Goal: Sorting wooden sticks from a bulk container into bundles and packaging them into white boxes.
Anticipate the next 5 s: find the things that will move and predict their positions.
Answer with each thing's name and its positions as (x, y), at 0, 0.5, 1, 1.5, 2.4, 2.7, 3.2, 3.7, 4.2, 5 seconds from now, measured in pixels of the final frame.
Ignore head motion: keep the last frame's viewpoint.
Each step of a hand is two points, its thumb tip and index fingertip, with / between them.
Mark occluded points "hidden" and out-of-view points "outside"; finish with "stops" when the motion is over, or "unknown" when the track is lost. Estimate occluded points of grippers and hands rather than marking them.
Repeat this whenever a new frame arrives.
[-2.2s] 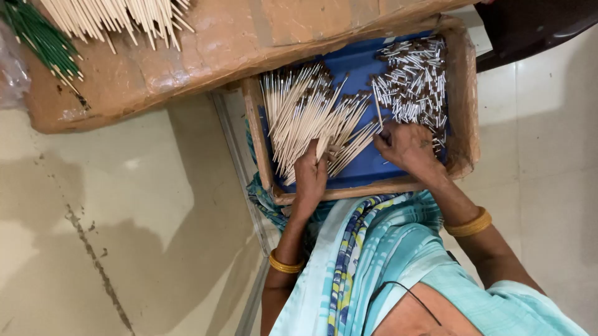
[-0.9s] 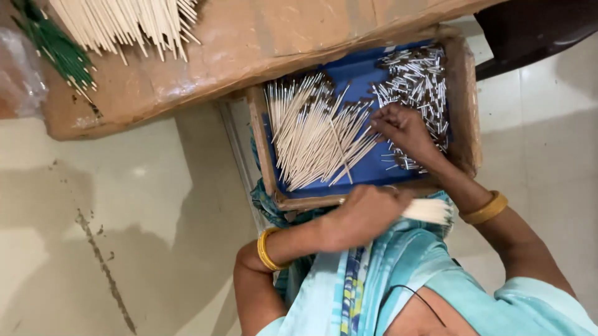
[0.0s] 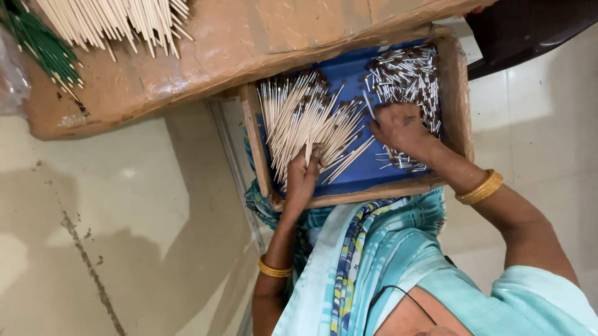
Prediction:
small bunch of wooden sticks: (309, 151) (339, 161) (324, 153) (328, 157) (326, 154) (339, 158) (313, 145) (324, 157) (339, 156) (331, 158)
left hand: (319, 153)/(326, 148) (334, 173)/(340, 157) (328, 163)/(329, 161) (340, 156)/(352, 150) (350, 161)/(354, 150) (329, 170)/(335, 149) (319, 154)/(322, 154) (337, 158)/(346, 148) (348, 160)/(351, 151) (342, 160)/(349, 148)
right hand: (375, 123)/(381, 120) (370, 103)/(382, 108) (390, 76)/(388, 66) (371, 116)/(371, 119) (368, 122)/(371, 125) (363, 126)/(361, 130) (371, 93)/(372, 85) (372, 113)/(372, 116) (366, 128)/(367, 133) (374, 113)/(374, 115)

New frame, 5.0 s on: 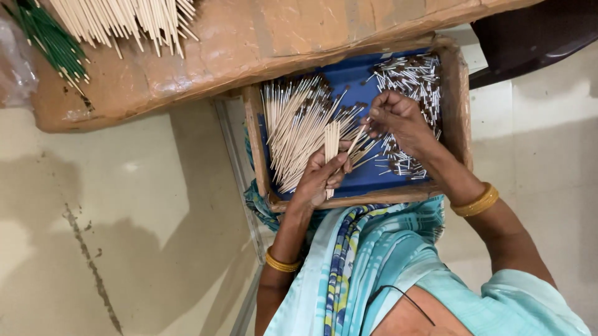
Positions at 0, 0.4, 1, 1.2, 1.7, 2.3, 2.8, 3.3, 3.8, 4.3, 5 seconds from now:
small bunch of wooden sticks: (332, 153) (334, 151) (311, 147) (321, 147) (325, 148) (313, 148) (325, 154) (327, 154) (341, 152) (319, 146) (334, 153)
left hand: (342, 155)/(349, 143) (349, 157)/(353, 147) (317, 158)/(323, 152) (330, 152)/(336, 136) (343, 154)/(349, 144) (319, 161)/(324, 154) (342, 156)/(350, 146) (344, 158)/(352, 152) (339, 162)/(343, 151) (321, 158)/(328, 155) (345, 154)/(352, 144)
right hand: (375, 109)/(374, 110) (366, 121)/(370, 124) (379, 84)/(373, 77) (365, 94)/(366, 93) (363, 118)/(368, 119) (380, 90)/(383, 81) (371, 113)/(371, 115) (374, 114)/(375, 118) (361, 129)/(364, 132) (381, 93)/(381, 82) (378, 107)/(375, 109)

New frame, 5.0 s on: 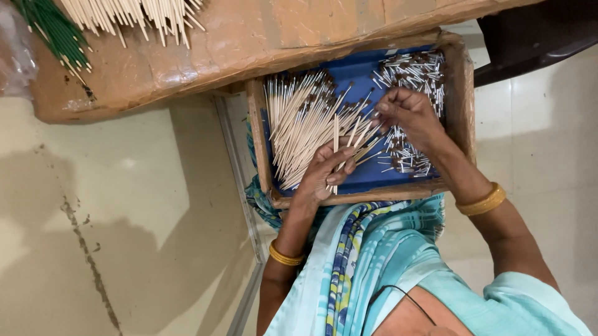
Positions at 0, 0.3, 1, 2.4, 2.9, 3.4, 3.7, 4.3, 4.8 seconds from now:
small bunch of wooden sticks: (337, 149) (336, 150) (342, 147) (342, 145) (325, 144) (342, 139) (343, 141) (318, 145) (351, 144)
left hand: (349, 151)/(356, 141) (351, 152)/(358, 146) (340, 160)/(343, 149) (345, 154)/(352, 145) (330, 154)/(334, 145) (343, 146)/(356, 138) (349, 148)/(357, 143) (321, 155)/(322, 143) (340, 150)/(358, 147)
right hand: (384, 103)/(381, 106) (385, 109)/(384, 110) (376, 113)/(380, 120) (371, 119)/(370, 124) (386, 92)/(380, 83) (377, 102)/(375, 104) (371, 117)/(372, 120) (365, 76)/(370, 78) (373, 105)/(373, 109)

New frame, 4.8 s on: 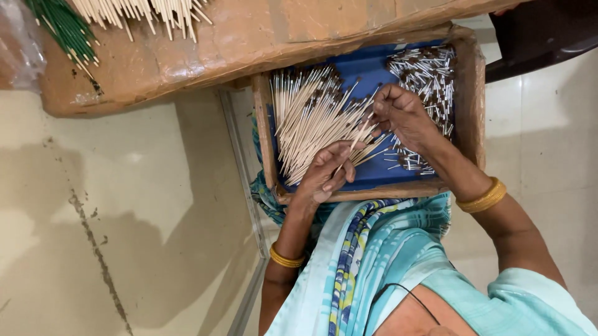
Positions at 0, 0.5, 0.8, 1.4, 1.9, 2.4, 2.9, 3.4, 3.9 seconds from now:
left hand: (344, 149)/(361, 145) (345, 154)/(359, 153) (342, 149)/(349, 145) (327, 143)/(324, 130) (237, 5)/outside outside outside outside outside
right hand: (377, 103)/(377, 107) (380, 109)/(379, 113) (368, 112)/(370, 114) outside outside outside outside outside outside

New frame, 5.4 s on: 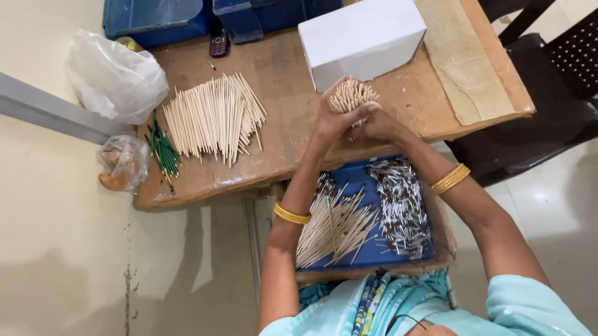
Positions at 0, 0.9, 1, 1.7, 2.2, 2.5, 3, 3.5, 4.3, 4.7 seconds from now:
thick bundle of wooden sticks: (353, 101) (321, 106) (323, 118) (393, 103) (403, 80) (420, 23) (378, 9) (372, 13) (376, 14) (386, 9)
white cardboard box: (361, 39) (361, 39) (361, 39) (362, 41) (357, 28) (285, 17) (257, 13) (268, 13) (319, 12) (329, 15)
left hand: (375, 109)/(365, 87) (340, 92)/(322, 74) (323, 95)/(313, 81) (336, 74)/(295, 14) (312, 48)/(297, 24) (255, 35)/(270, 26) (229, 43)/(231, 28) (238, 38)/(245, 25) (286, 18)/(302, 21) (296, 20)/(301, 23)
right hand: (350, 136)/(343, 116) (343, 142)/(338, 105) (340, 148)/(339, 109) (372, 89)/(385, 92) (395, 66)/(408, 71) (421, 1)/(430, 10) (361, 0)/(379, 6) (351, 10)/(366, 13) (356, 15)/(370, 15) outside

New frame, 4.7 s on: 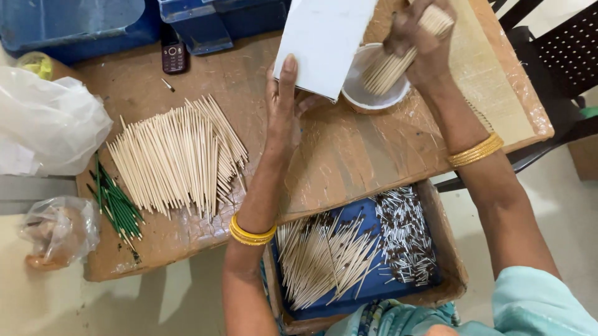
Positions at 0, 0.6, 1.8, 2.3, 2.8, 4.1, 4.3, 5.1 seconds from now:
thick bundle of wooden sticks: (407, 51) (525, 29) hidden (537, 88) hidden (350, 287) (348, 291) (326, 297)
white cardboard box: (324, 42) (348, 51) (361, 65) (361, 65) (361, 65) hidden hidden hidden
left hand: (287, 64)/(288, 53) (304, 78)/(280, 46) (472, 184)/(511, 138) (469, 158)/(500, 144) (454, 197)/(461, 175) (365, 299)/(359, 284) (362, 302)/(355, 286) (343, 301)/(344, 297)
right hand: (397, 23)/(411, 29) outside/(544, 15) unknown

